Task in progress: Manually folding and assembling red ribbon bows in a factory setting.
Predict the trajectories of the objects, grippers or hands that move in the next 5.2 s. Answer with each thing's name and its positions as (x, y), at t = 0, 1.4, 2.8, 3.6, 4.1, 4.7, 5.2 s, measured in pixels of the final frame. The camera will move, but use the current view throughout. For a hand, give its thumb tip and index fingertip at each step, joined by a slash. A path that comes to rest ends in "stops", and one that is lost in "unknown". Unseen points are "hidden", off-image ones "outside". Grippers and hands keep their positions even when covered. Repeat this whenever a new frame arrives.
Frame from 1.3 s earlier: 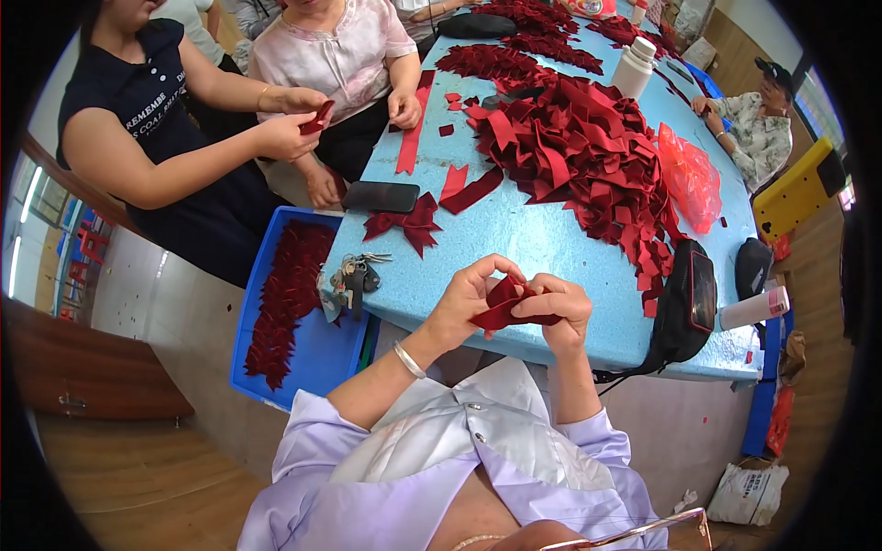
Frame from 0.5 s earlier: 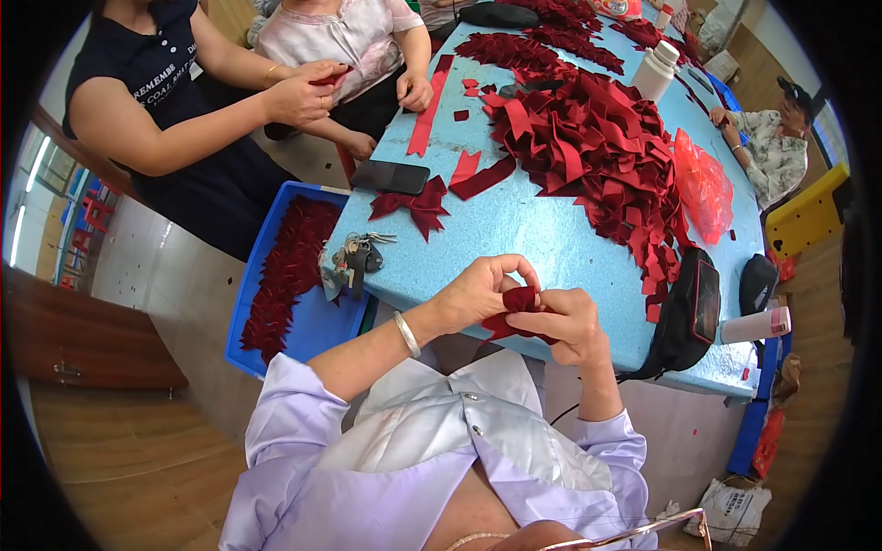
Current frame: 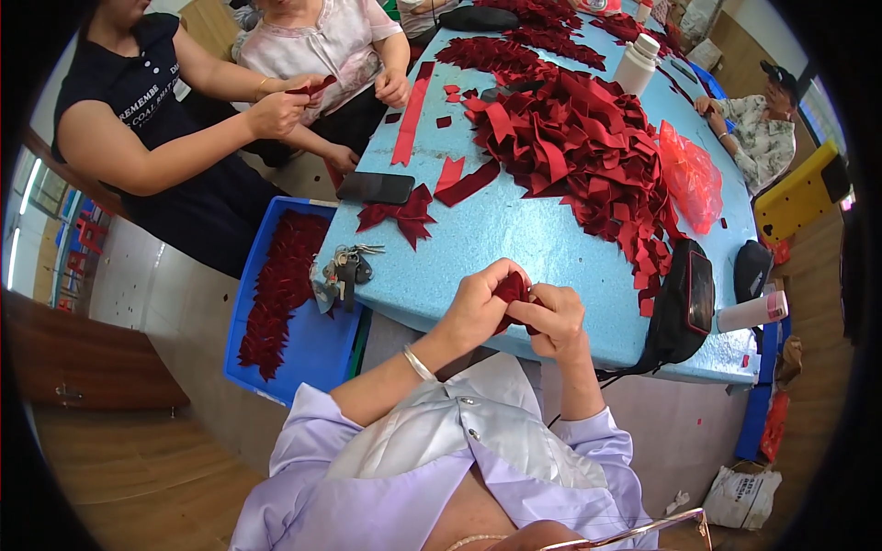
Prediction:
dark red velvet ribbon bow: (513, 293) (523, 272) (504, 263) (520, 263) (525, 264) (514, 271) (513, 267)
left hand: (515, 288)/(526, 287) (506, 250)/(514, 255) (487, 247)/(492, 248) (509, 252)/(509, 243) (509, 254)/(511, 241) (505, 251)/(505, 248) (498, 240)/(498, 240)
right hand: (525, 322)/(512, 308) (552, 273)/(557, 269) (524, 255)/(525, 240) (532, 255)/(525, 248) (538, 259)/(533, 258) (534, 250)/(516, 248) (543, 252)/(510, 260)

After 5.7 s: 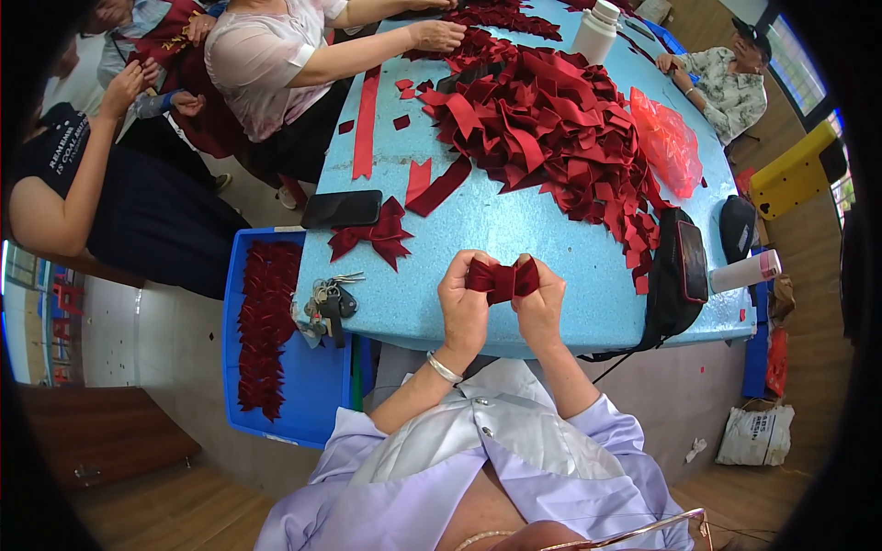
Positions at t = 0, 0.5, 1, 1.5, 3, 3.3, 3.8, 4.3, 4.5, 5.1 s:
dark red velvet ribbon bow: (503, 280) (497, 274) (498, 280) (499, 279) (514, 320) (504, 314) (517, 287) (507, 280) (499, 269) (499, 268)
left hand: (490, 260)/(491, 267) (472, 242)/(485, 256) (478, 249)/(488, 260) (480, 257)/(489, 264) (498, 314)/(507, 310) (494, 299)/(501, 303) (502, 269)/(511, 275) (481, 251)/(502, 270) (468, 241)/(490, 257) (474, 248)/(490, 258)
right hand: (521, 260)/(509, 279) (512, 262)/(502, 282) (515, 265)/(509, 282) (520, 271)/(518, 260) (530, 322)/(524, 301) (533, 319)/(522, 303) (544, 286)/(536, 267) (531, 271)/(530, 251) (531, 268)/(533, 250) (522, 271)/(518, 283)

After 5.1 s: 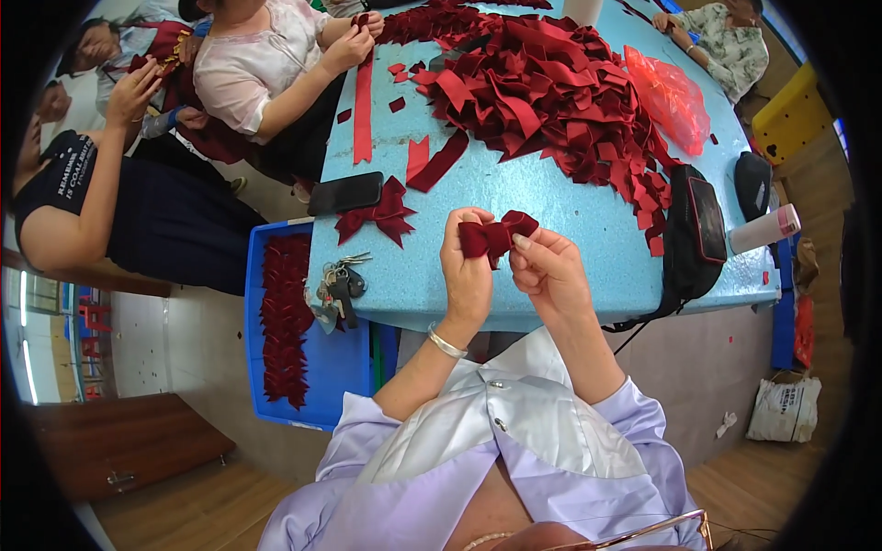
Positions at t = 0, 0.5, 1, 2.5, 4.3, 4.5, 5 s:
dark red velvet ribbon bow: (498, 237) (499, 243) (497, 246) (506, 254) (505, 263) stops
left hand: (470, 218)/(489, 228) (483, 225)/(484, 225) (469, 220)/(488, 235) (485, 229)/(495, 242) (484, 235)/(497, 247) (484, 241)/(492, 255) (490, 242)/(493, 253)
right hand: (521, 238)/(519, 251) (519, 248)/(509, 253) (533, 248)/(534, 221) (525, 237)/(511, 246) (512, 254)/(509, 257) (519, 249)/(516, 252) (520, 253)/(514, 247)

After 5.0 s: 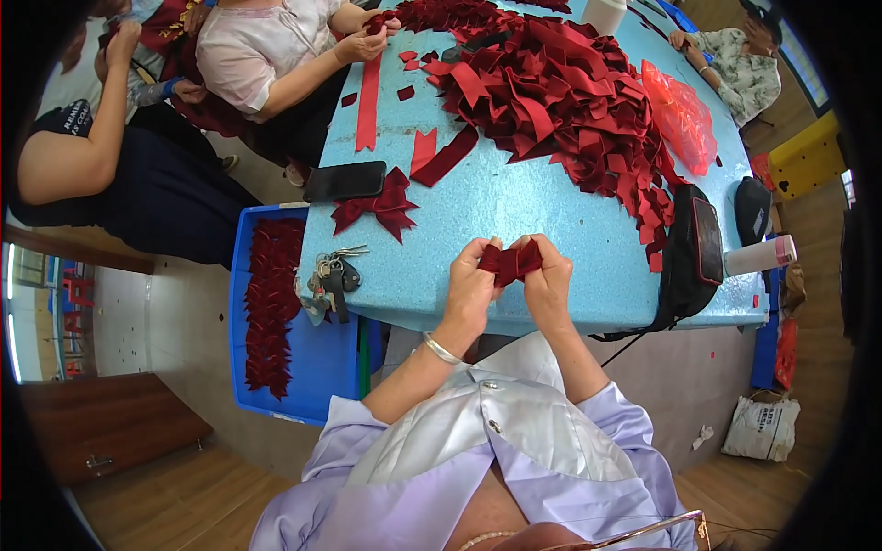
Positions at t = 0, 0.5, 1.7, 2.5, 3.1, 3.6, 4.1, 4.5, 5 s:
left hand: (493, 240)/(495, 252) (497, 273)/(503, 268) (488, 236)/(483, 243) (487, 243)/(492, 253) (487, 235)/(495, 258) (487, 237)/(498, 262) (486, 235)/(494, 258) stops
right hand: (523, 254)/(518, 248) (524, 262)/(514, 263) (525, 241)/(514, 258) (526, 244)/(520, 261) (538, 241)/(532, 264) (543, 243)/(538, 269) (535, 241)/(528, 269) (533, 241)/(526, 266) (534, 242)/(527, 261)

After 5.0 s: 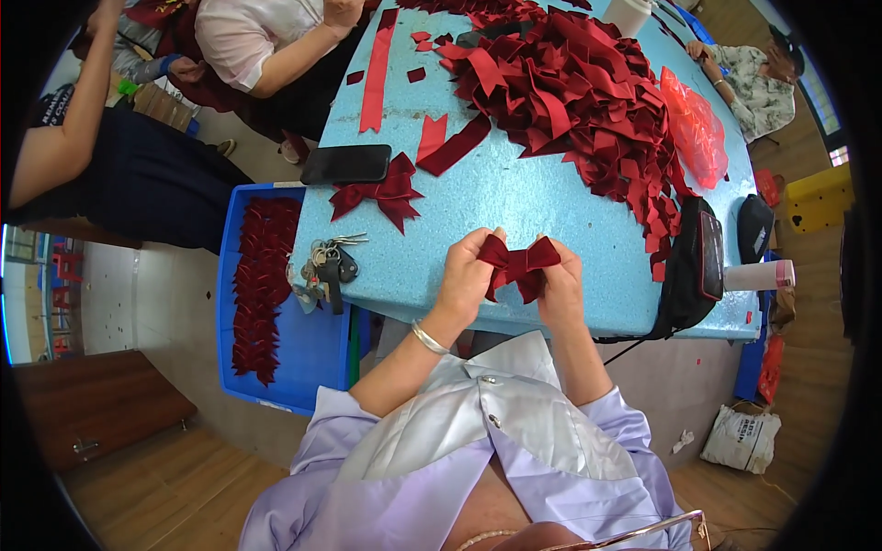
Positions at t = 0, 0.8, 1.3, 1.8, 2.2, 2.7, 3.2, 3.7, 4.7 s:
left hand: (499, 229)/(499, 256) (507, 249)/(499, 261) (491, 245)/(493, 265) (498, 246)/(497, 255) (494, 238)/(497, 250) (480, 234)/(489, 253) (499, 244)/(497, 251) (500, 267)/(502, 262) (498, 236)/(492, 236)
right hand: (542, 244)/(533, 263) (530, 256)/(521, 272) (523, 259)/(515, 276) (522, 266)/(524, 283) (526, 257)/(520, 284) (527, 266)/(527, 287) (535, 258)/(529, 276) (537, 261)/(533, 266) (523, 275)/(521, 275)

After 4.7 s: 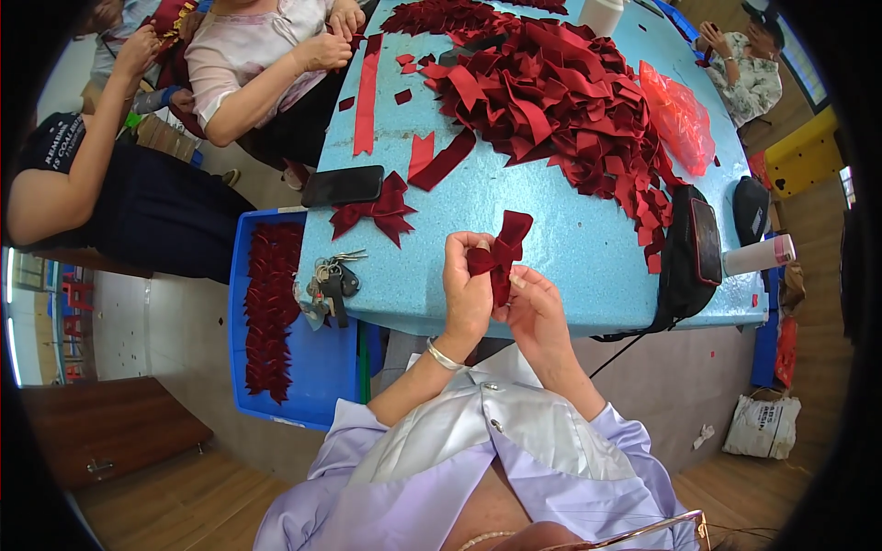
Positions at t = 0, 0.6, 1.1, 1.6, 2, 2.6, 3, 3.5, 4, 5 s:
dark red velvet ribbon bow: (500, 255) (511, 268) (505, 281) (504, 284) (510, 282) (517, 295) stops
left hand: (488, 241)/(483, 242) (498, 252)/(495, 241) (510, 284)/(502, 255) (505, 282)/(487, 264) (510, 275)/(493, 257) (521, 284)/(494, 252) (515, 271)/(488, 257) (511, 259)/(486, 257) (503, 256)/(493, 268) (515, 279)/(494, 264)
right hand: (515, 276)/(513, 277) (516, 287)/(506, 297) (496, 293)/(501, 319) (491, 304)/(488, 333) (541, 282)/(561, 249) (545, 291)/(554, 252) (550, 285)/(546, 274) (540, 278)/(534, 281) (526, 284)/(523, 290) (542, 284)/(531, 266)

